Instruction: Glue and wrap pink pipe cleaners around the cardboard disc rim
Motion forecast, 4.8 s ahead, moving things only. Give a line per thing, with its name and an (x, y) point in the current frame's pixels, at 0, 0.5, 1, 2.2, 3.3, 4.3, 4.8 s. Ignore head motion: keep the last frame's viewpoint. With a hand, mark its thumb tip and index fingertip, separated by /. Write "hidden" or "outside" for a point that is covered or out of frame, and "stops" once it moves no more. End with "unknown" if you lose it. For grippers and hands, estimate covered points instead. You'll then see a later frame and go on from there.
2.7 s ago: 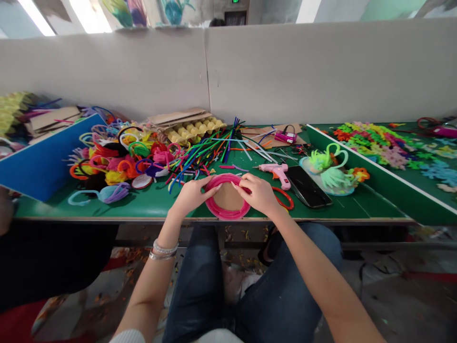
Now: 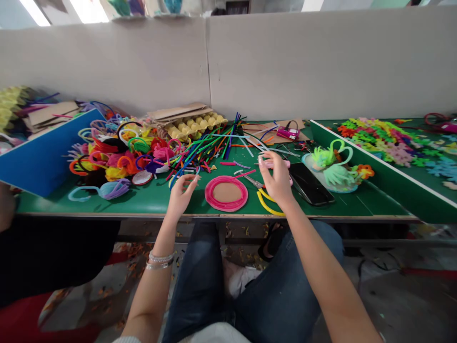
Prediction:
pink hot glue gun: (281, 167) (281, 167) (281, 167) (281, 167) (281, 167) (283, 167) (280, 135)
left hand: (197, 179)/(199, 177) (207, 191)/(216, 189) (218, 197)/(224, 195) (219, 200)/(224, 186) (182, 182)/(189, 184) (207, 177)/(207, 175) (227, 169)/(232, 165)
right hand: (260, 163)/(262, 154) (231, 198)/(233, 184) (237, 191)/(233, 197) (242, 185)/(241, 191) (280, 157)/(284, 162) (277, 172)/(294, 162) (275, 147)/(290, 135)

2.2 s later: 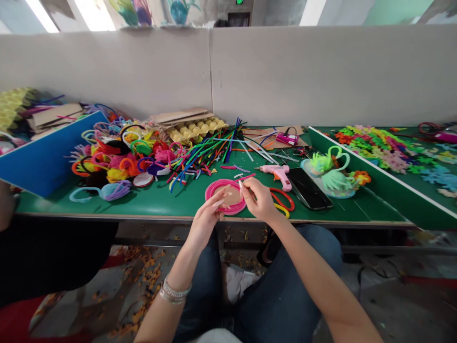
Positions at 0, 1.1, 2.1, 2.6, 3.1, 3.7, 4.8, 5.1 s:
pink hot glue gun: (278, 173) (278, 173) (282, 172) (279, 140) (227, 125) (214, 132) (216, 136) (219, 135)
long translucent glue stick: hidden hidden hidden hidden hidden (251, 147) (264, 145) (270, 152)
left hand: (220, 202)/(225, 189) (183, 184)/(190, 186) (207, 180)/(208, 178) (227, 173)/(232, 169) unknown
right hand: (242, 188)/(241, 194) (279, 162)/(283, 167) (276, 176)/(293, 167) (275, 152)/(289, 141) (232, 134)/(238, 131) (253, 154)/(251, 153) (270, 144)/(267, 147) (267, 146)/(267, 154)

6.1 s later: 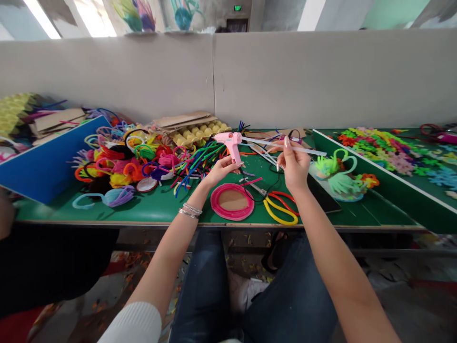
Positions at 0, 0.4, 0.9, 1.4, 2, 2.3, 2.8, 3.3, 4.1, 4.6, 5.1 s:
pink hot glue gun: (231, 142) (232, 143) (236, 145) (236, 144) (236, 141) (263, 135) (280, 159) (258, 179) (251, 181) stops
long translucent glue stick: (284, 146) (286, 147) (297, 141) (291, 141) (289, 153) (338, 158) (331, 142) (304, 153) (303, 153) (307, 153) (309, 153)
left hand: (241, 165)/(242, 162) (244, 167)/(245, 162) (247, 169)/(248, 167) (248, 169)/(249, 165) (247, 168)/(247, 165) (260, 176)/(265, 166) (221, 194)/(217, 181) (224, 200)/(221, 184) stops
right hand: (287, 141)/(275, 145) (286, 142)/(277, 143) (292, 133)/(280, 137) (280, 138)/(271, 139) (247, 162)/(252, 144) (261, 152)/(259, 149) (267, 180)/(277, 172) (259, 192)/(264, 189) (256, 191)/(259, 185) (262, 192)/(261, 183) (260, 192)/(263, 185)

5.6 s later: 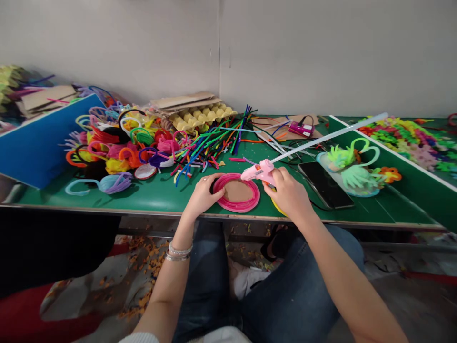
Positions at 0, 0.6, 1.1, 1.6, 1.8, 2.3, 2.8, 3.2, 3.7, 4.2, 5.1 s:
pink hot glue gun: (261, 172) (270, 170) (255, 170) (246, 179) (245, 179) (245, 177) (247, 172) (250, 169) (247, 174) (249, 170) (250, 168)
long translucent glue stick: (328, 138) (346, 136) (294, 131) (271, 143) (272, 142) (275, 138) (281, 134) (287, 131) (281, 136) (289, 131) (293, 127)
left hand: (223, 189)/(226, 176) (226, 176)/(223, 174) (224, 191)/(211, 172) (233, 208)/(221, 188) stops
right hand: (266, 182)/(268, 174) (271, 181)/(277, 173) (259, 182)/(262, 174) (253, 189)/(258, 188) (253, 189)/(255, 186) (256, 186)/(249, 177) (257, 182)/(252, 176) (260, 178)/(256, 173) (251, 186)/(251, 173) (259, 180)/(253, 172) (253, 181)/(257, 169)

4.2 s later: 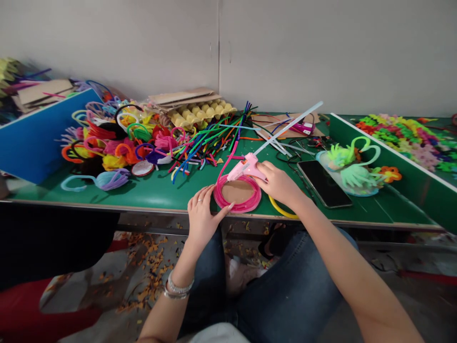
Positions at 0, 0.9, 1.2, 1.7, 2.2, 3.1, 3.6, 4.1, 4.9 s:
pink hot glue gun: (247, 168) (248, 166) (250, 168) (247, 171) (246, 169) (247, 168) (245, 170) (251, 166) (264, 163)
long translucent glue stick: (288, 128) (292, 124) (296, 120) (290, 111) (293, 120) (295, 127) (288, 130) (295, 126) (314, 123)
left hand: (230, 205)/(217, 187) (222, 191)/(210, 176) (269, 146)/(260, 135) (271, 141)/(271, 150) (278, 143)/(269, 142) (231, 208)/(214, 177) (232, 207)/(214, 179) stops
right hand: (257, 177)/(251, 170) (250, 178)/(256, 166) (251, 178)/(255, 166) (249, 180)/(254, 167) (250, 179)/(255, 166) (254, 179)/(254, 169) (255, 181)/(251, 173) (261, 177)/(257, 168) (276, 175)/(270, 166)

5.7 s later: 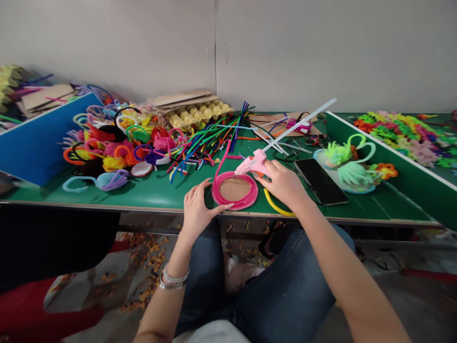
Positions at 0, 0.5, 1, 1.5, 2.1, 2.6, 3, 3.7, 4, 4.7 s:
pink hot glue gun: (254, 164) (257, 164) (263, 164) (269, 165) (267, 162) (269, 162) (266, 163) (266, 164) (267, 165) (271, 166)
long translucent glue stick: (299, 124) (303, 122) (310, 121) (316, 119) (311, 117) (315, 114) (309, 112) (311, 115) (315, 116) (316, 115)
left hand: (228, 204)/(212, 179) (229, 204)/(211, 180) (228, 203)/(211, 180) (227, 203)/(212, 180) (245, 210)/(219, 171) (245, 207)/(218, 173) stops
right hand: (258, 176)/(261, 167) (263, 175)/(262, 165) (275, 176)/(268, 165) (283, 177)/(276, 166) (272, 176)/(279, 166) (277, 174)/(278, 161) (279, 174)/(275, 161) (278, 177)/(274, 162) (280, 177)/(276, 163) (287, 176)/(281, 164)

